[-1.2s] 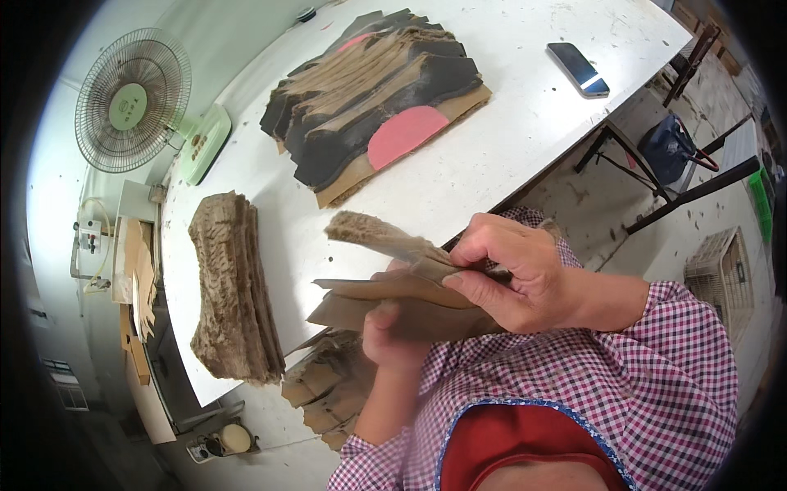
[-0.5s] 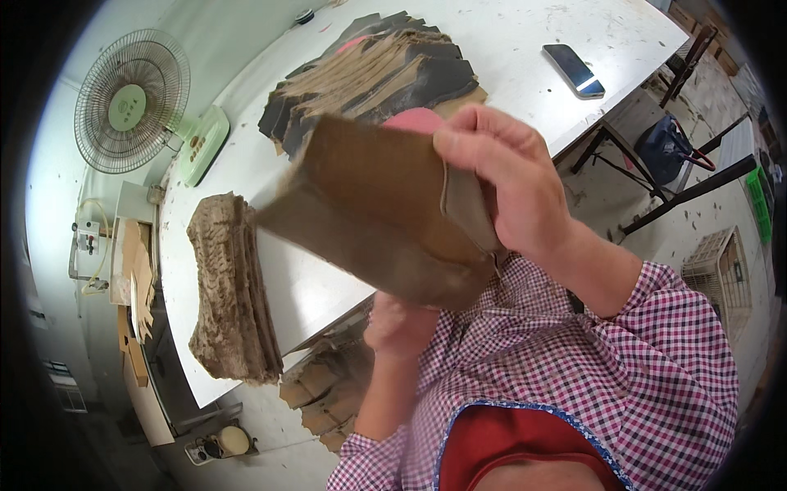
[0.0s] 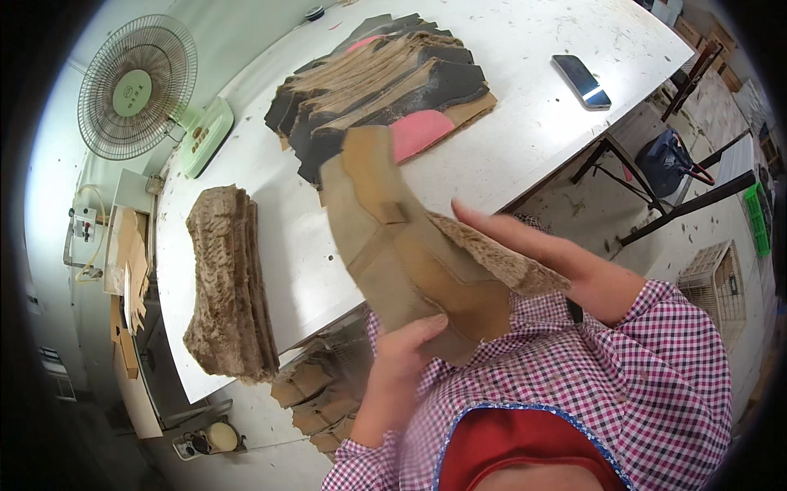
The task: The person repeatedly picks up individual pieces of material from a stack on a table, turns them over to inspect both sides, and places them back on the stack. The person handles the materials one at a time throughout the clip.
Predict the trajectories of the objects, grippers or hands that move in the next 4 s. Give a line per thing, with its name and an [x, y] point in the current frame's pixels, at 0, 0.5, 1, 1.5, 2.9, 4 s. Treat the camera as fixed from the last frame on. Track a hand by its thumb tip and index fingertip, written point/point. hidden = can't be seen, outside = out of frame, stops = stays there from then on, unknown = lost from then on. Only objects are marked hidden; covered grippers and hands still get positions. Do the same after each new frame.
tan leather boot upper with fur lining: [406, 252] [402, 263] [380, 260] [358, 250] [343, 216] [422, 205]
left hand: [441, 322]/[438, 269] [426, 346]/[417, 277] [417, 319]/[398, 265] [413, 324]/[394, 264] [434, 296]/[401, 260] [496, 307]/[477, 277]
right hand: [456, 200]/[437, 233] [472, 184]/[462, 183] [462, 180]/[460, 180] [474, 276]/[478, 254] [470, 279]/[478, 266] [484, 173]/[483, 174]

